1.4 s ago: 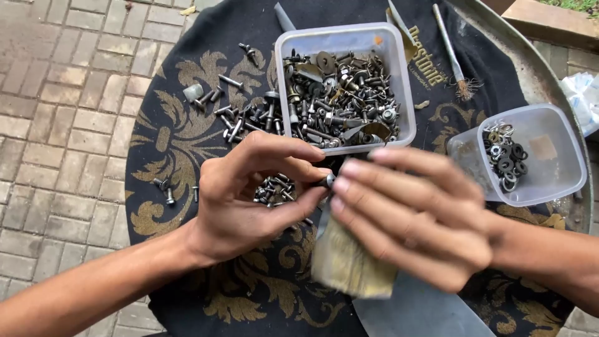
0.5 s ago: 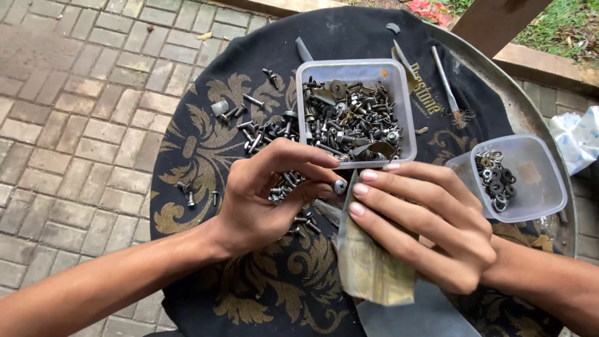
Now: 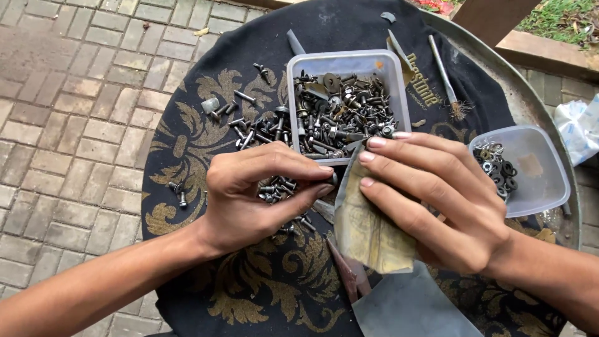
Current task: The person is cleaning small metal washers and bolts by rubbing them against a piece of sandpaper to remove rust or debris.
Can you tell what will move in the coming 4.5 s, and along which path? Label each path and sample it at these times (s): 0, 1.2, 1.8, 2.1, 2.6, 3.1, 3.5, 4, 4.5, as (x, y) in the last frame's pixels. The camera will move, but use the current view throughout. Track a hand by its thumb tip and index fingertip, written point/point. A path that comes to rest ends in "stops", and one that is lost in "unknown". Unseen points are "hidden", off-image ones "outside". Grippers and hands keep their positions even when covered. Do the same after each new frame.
worn yellow-brown folded sandpaper: (373, 219) (352, 249) (370, 202) (384, 149) (372, 154) (368, 161) (372, 153) (364, 162) (369, 163)
left hand: (329, 186)/(326, 174) (328, 193)/(328, 187) (335, 205)/(333, 196) (341, 213)/(345, 207) (334, 206)/(326, 208) (316, 183)/(321, 188) (308, 188)/(300, 190) (317, 196)/(321, 186) (323, 207)/(327, 199)
right hand: (370, 209)/(360, 182) (348, 231)/(331, 217) (344, 219)/(353, 175) (373, 171)/(397, 143) (366, 169)/(376, 165) (365, 170)/(369, 160) (373, 164)/(380, 152) (360, 168)/(366, 163) (366, 168)/(371, 163)

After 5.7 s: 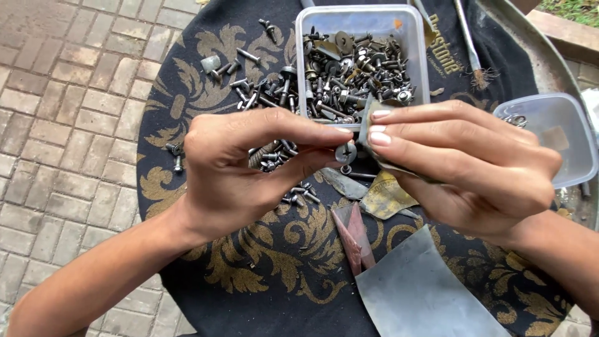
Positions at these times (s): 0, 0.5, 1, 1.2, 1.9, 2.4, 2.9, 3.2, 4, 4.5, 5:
worn yellow-brown folded sandpaper: (398, 154) (419, 104) (422, 105) (422, 111) (433, 139) (443, 130) (449, 122) (438, 137) (440, 127) (434, 139) (423, 156)
silver wide-head Phillips screw: (345, 153) (352, 155) (356, 164) (351, 167) (352, 177) (353, 183) (355, 182) (352, 179) (352, 180) stops
left hand: (339, 156)/(339, 133) (347, 164)/(345, 146) (356, 171)/(357, 154) (353, 176)/(352, 159) (351, 182)/(351, 169) (352, 189)/(352, 173) (354, 185)/(354, 172) (351, 186)/(351, 173) (353, 189)/(349, 177) (349, 190)/(348, 179) (349, 199)/(348, 187)
right hand: (381, 159)/(379, 143) (379, 161)/(374, 149) (370, 172)/(370, 158) (373, 180)/(361, 161) (375, 206)/(359, 199) (382, 198)/(363, 185) (381, 190)/(368, 177) (375, 206)/(359, 193) (377, 194)/(361, 184) (371, 207)/(359, 191) (364, 208)/(353, 218)

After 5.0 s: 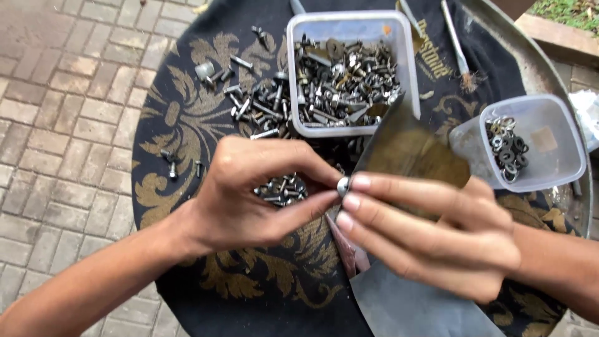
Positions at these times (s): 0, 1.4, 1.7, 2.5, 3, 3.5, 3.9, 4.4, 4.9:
worn yellow-brown folded sandpaper: (412, 157) (420, 140) (442, 109) (432, 139) (432, 140) (426, 154) (467, 105) (450, 120) (433, 138)
right hand: (356, 209)/(345, 219) (359, 218)/(357, 197) (393, 177)/(383, 170) (378, 206)/(360, 199) (377, 207)/(359, 197) (372, 225)/(353, 215) (407, 201)/(384, 165) (399, 223)/(373, 188) (375, 212)/(358, 198)

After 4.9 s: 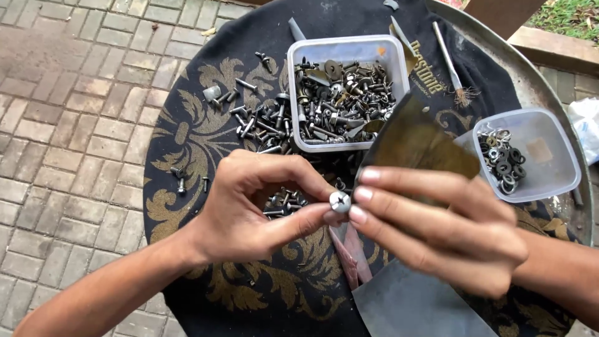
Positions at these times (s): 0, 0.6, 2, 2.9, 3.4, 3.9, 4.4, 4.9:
worn yellow-brown folded sandpaper: (417, 153) (411, 162) (404, 162) (394, 153) (395, 182) (408, 143) (400, 121) (394, 114)
silver wide-head Phillips screw: (340, 201) (342, 203) (345, 201) (339, 196) (340, 203) (339, 194) (351, 196) (323, 169)
left hand: (338, 213)/(332, 203) (338, 211)/(335, 203) (343, 209)/(339, 206) (331, 192)/(333, 192) (333, 194)/(336, 196) (336, 193)/(335, 194) (348, 203)/(348, 192) (319, 170)/(318, 164)
right hand: (368, 221)/(352, 209) (373, 236)/(353, 221) (359, 219)/(348, 206) (359, 211)/(344, 205) (379, 234)/(353, 223) (375, 223)/(352, 199) (373, 160)/(353, 157) (365, 164)/(352, 157)

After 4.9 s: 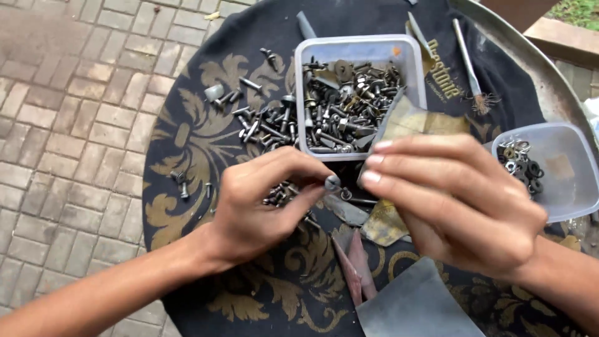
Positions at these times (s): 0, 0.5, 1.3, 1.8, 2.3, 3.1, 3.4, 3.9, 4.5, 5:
worn yellow-brown folded sandpaper: (416, 134) (389, 163) (393, 159) (387, 163) (382, 177) (390, 167) (384, 174) (395, 153) (386, 162) (387, 164)
silver wide-head Phillips screw: (332, 183) (337, 188) (337, 198) (336, 196) (336, 203) hidden hidden (336, 198) stops
left hand: (327, 182)/(327, 177) (324, 182)/(337, 177) (328, 196)/(333, 194) (332, 198)/(333, 193) stops
right hand: (380, 185)/(366, 177) (368, 217)/(344, 209) (361, 216)/(341, 209) (357, 213)/(340, 209) (357, 219)/(340, 215) (360, 211)/(342, 206) (364, 221)/(339, 217) (357, 212)/(343, 205) (353, 219)/(339, 214) (359, 215)/(339, 209)

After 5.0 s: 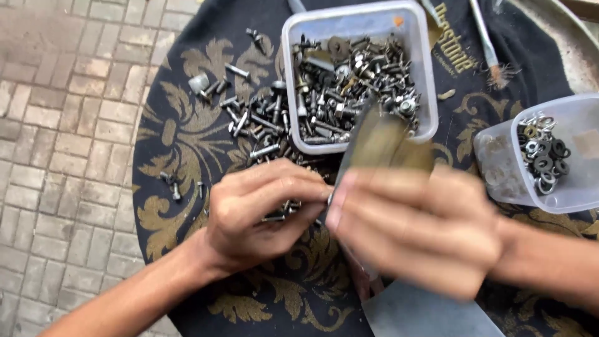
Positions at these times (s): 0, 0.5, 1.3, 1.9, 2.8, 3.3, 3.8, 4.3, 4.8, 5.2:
worn yellow-brown folded sandpaper: (386, 159) (377, 175) (386, 180) (390, 179) (394, 151) (387, 167) (408, 139) (411, 126) (400, 130) (385, 159)
silver wide-head Phillips screw: (330, 198) (330, 199) (329, 209) (329, 205) (333, 200) (329, 197) (324, 193) (326, 181) (329, 189) (331, 193)
left hand: (328, 198)/(327, 194) (327, 196)/(326, 192) (329, 204)/(326, 201) (329, 204)/(324, 199) (329, 199)/(328, 197) (331, 203)/(328, 202) (326, 199)/(315, 193) (334, 191)/(323, 178) (332, 186)/(325, 183) (334, 193)/(327, 192)
right hand: (355, 219)/(334, 212) (354, 233)/(331, 225) (358, 220)/(335, 224) (349, 220)/(335, 231) (346, 225)/(335, 220) (349, 221)/(336, 213) (396, 215)/(357, 190) (384, 186)/(369, 175) (394, 205)/(349, 183) (348, 211)/(335, 206)

